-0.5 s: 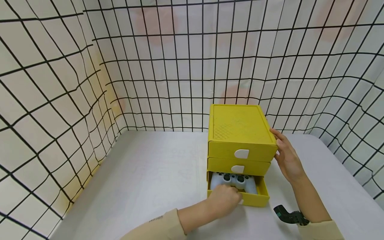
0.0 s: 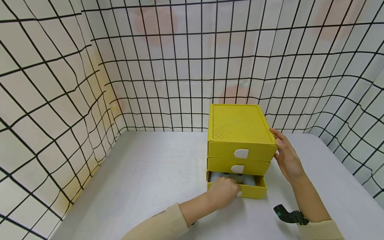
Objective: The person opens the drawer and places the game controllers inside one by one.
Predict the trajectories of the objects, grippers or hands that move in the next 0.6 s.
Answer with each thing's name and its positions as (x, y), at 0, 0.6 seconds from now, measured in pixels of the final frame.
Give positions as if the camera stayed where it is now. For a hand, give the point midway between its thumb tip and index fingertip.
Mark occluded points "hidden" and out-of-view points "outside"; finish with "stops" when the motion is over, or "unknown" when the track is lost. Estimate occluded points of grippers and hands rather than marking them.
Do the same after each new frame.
left hand: (236, 190) (235, 182)

